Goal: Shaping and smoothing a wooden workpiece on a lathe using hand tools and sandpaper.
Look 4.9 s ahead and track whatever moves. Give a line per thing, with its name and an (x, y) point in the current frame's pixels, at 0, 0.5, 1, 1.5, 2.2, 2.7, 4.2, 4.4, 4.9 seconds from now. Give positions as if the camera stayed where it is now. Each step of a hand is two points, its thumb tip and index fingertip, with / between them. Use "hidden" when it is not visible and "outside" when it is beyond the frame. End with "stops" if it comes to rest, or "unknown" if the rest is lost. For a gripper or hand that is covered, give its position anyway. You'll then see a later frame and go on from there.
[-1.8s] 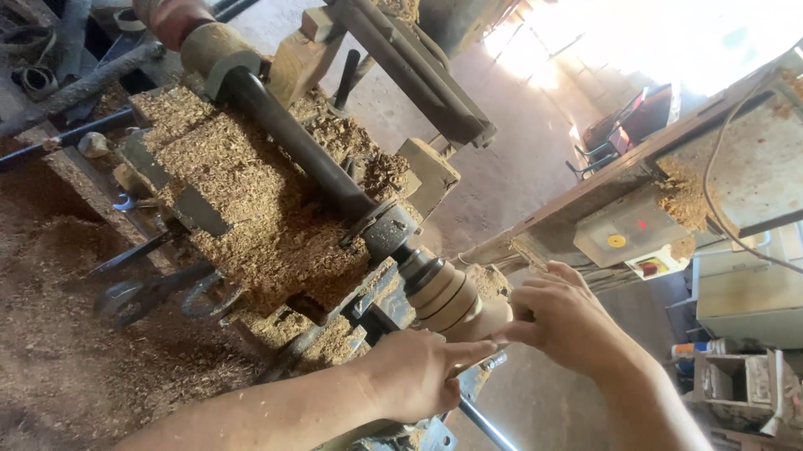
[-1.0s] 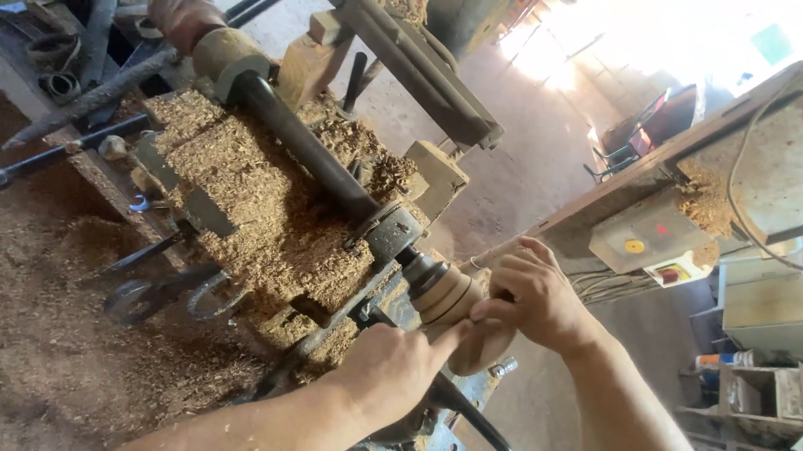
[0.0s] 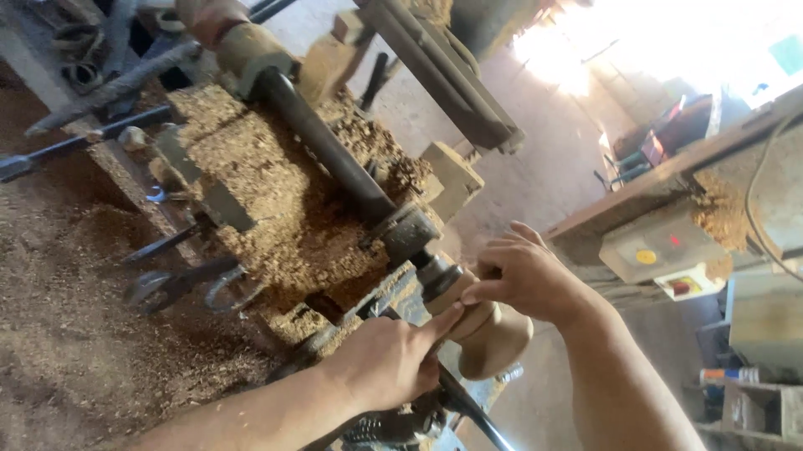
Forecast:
sandpaper strip: (459, 306) (456, 299) (478, 315) (516, 363) (546, 380) (512, 356) (516, 404) (520, 401) (525, 395)
left hand: (433, 362)/(461, 302) (431, 350)/(461, 289) (462, 369)/(489, 306) (494, 404)/(523, 344) (499, 393)/(542, 366) (483, 384)/(513, 336) outside outside outside
right hand: (460, 297)/(490, 293) (460, 289)/(498, 279) (479, 303)/(508, 296) (523, 338)/(564, 340) (573, 378)/(573, 365) (525, 332)/(561, 337) (513, 346)/(527, 370) (520, 341)/(512, 352) (525, 346)/(529, 369)

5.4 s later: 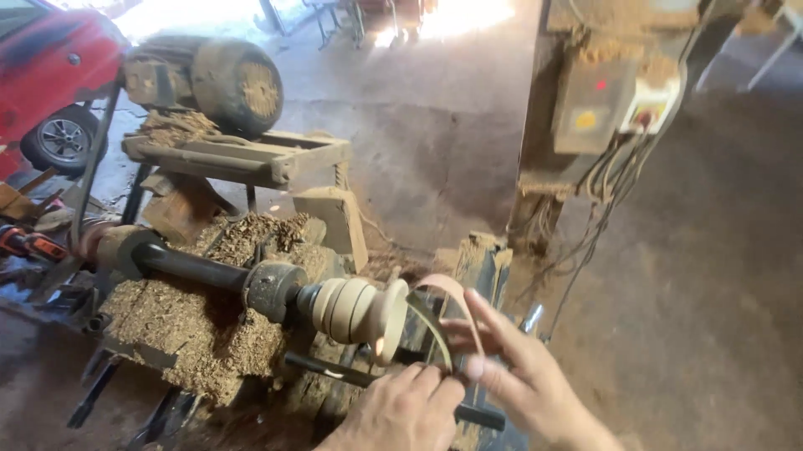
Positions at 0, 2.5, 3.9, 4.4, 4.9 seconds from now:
left hand: (450, 411)/(451, 402) (404, 450)/(415, 428) unknown
right hand: (470, 363)/(470, 291) (426, 359)/(407, 331) unknown

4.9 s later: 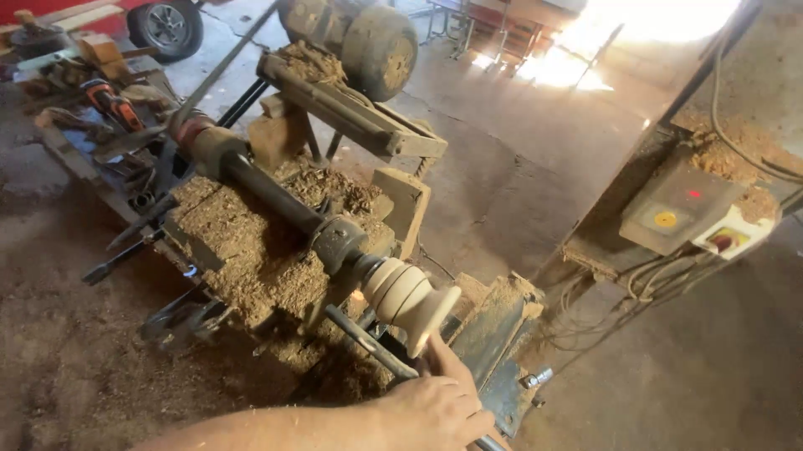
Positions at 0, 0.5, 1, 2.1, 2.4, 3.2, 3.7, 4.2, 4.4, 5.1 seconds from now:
left hand: outside/(466, 430) (464, 440)/(472, 426) (461, 445)/(473, 425) (465, 450)/(477, 425) outside/(479, 429) outside/(482, 428) outside/(489, 425) outside/(489, 423) outside/(493, 419) outside/(496, 416)
right hand: (441, 382)/(443, 355) (427, 366)/(431, 328) (404, 364)/(408, 352) (432, 352)/(429, 334) (437, 358)/(429, 340) (435, 340)/(440, 351) (437, 333)/(430, 363) (439, 355)/(437, 329) (442, 349)/(436, 330) (438, 374)/(444, 325)

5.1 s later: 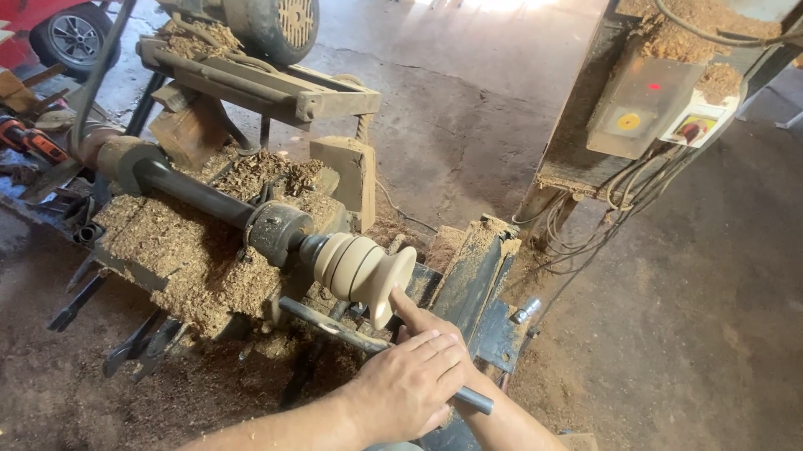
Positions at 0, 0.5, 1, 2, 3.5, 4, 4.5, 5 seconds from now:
sandpaper strip: hidden hidden hidden (393, 310) (395, 320) (392, 312) (402, 297) (399, 284)
left hand: (453, 411)/(465, 367) (453, 412)/(467, 367) (451, 407)/(468, 368) (442, 389)/(452, 373) (414, 351)/(400, 317) (390, 315)/(387, 319) (410, 322)/(407, 305) (451, 403)/(454, 392)
right hand: (408, 337)/(405, 287) (401, 326)/(400, 290) (419, 336)/(418, 301) (387, 311)/(384, 328) (404, 320)/(414, 332) (391, 323)/(395, 321) (414, 300)/(420, 302) (402, 279)/(413, 298)

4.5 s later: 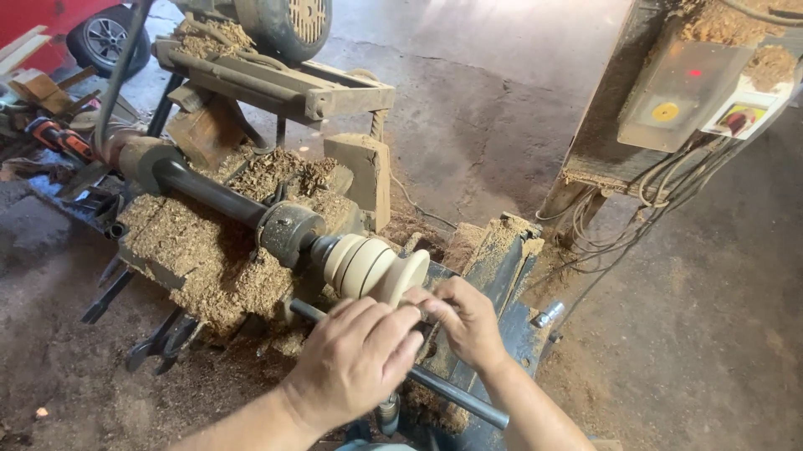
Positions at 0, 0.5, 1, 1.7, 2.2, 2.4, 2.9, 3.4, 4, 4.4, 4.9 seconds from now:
sandpaper strip: (415, 303) (414, 286) (419, 284) (428, 277) (425, 271) (423, 269) (419, 263) (390, 274) (423, 326) (403, 329) (358, 298)
left hand: (421, 333)/(418, 315) (465, 420)/(468, 408) (486, 408)/(491, 395) (487, 405)/(492, 396) (477, 407)/(487, 394) (468, 411)/(484, 395) (449, 416)/(462, 401) (437, 427)/(449, 407) (408, 422)/(423, 420) (418, 421)/(440, 407) (406, 427)/(429, 415)
right hand: (428, 305)/(435, 307) (417, 281)/(428, 301) (426, 280)/(429, 304) (435, 271)/(418, 297) (438, 256)/(433, 297) (434, 253)/(441, 294) (418, 251)/(436, 290) (380, 268)/(410, 292) (362, 304)/(396, 329) (349, 304)/(381, 331) (352, 298)/(392, 333)

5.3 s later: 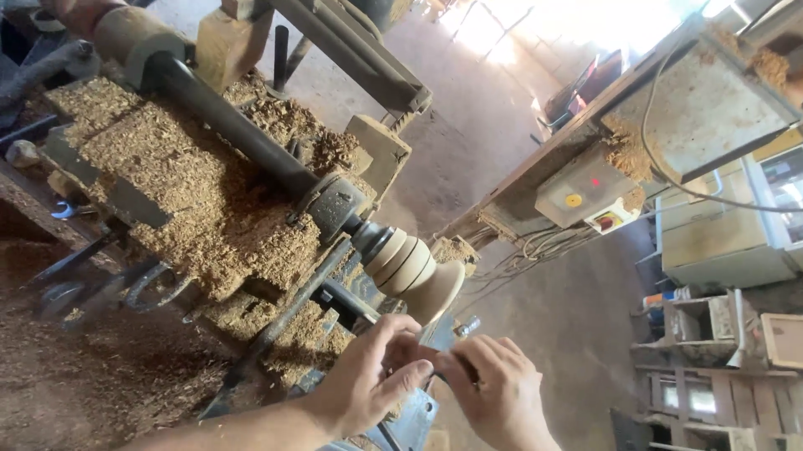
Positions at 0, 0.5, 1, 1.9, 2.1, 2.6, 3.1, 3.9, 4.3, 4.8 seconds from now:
sandpaper strip: (429, 356) (478, 328) (451, 283) (471, 274) (477, 278) (460, 275) (457, 268) (451, 267) (459, 271) (467, 281)
left hand: (428, 367)/(426, 353) (400, 338)/(407, 335) (420, 343)/(430, 315) (424, 338)/(454, 301) (424, 339)/(459, 306) (429, 335)/(449, 292) (428, 326)/(443, 284) (430, 324)/(444, 285) (430, 328)/(448, 284) (424, 335)/(449, 288)
right hand: (440, 357)/(456, 367) (479, 342)/(471, 350) (451, 280)/(461, 293) (471, 275)/(477, 260) (478, 281)/(480, 266) (460, 271)/(461, 267) (458, 267)/(461, 263) (452, 267)/(455, 266) (459, 270)/(452, 259) (465, 274)/(474, 243)

